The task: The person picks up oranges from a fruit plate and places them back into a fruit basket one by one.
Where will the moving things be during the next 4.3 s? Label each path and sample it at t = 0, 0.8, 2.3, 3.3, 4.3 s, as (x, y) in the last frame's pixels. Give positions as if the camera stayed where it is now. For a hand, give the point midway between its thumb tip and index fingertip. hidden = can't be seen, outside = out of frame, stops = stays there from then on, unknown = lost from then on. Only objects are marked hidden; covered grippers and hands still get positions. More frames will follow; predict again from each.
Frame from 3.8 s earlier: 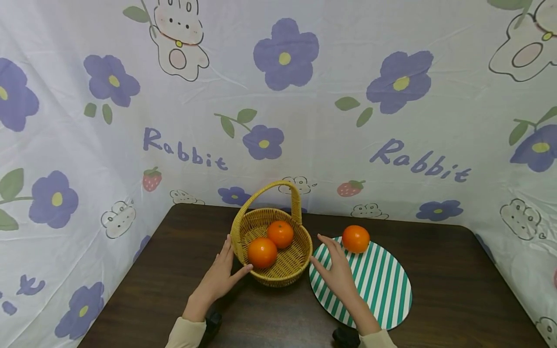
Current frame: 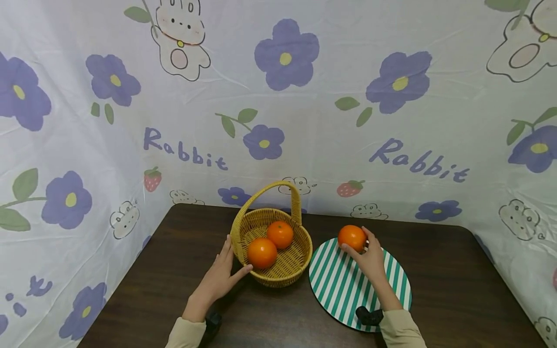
round orange: (352, 239) (346, 239) (314, 240) (296, 249) (290, 253)
right hand: (350, 230) (345, 230) (315, 231) (297, 238) (290, 243)

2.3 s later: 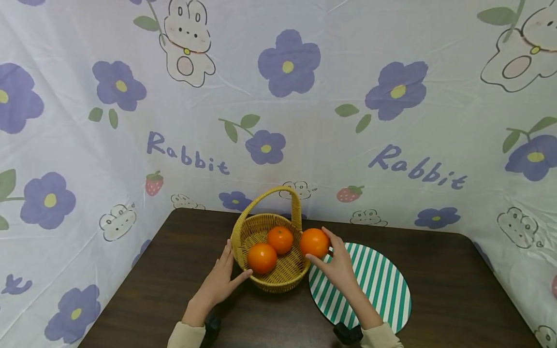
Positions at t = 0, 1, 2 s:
round orange: (314, 244) (296, 253) (290, 257)
right hand: (315, 235) (297, 242) (290, 247)

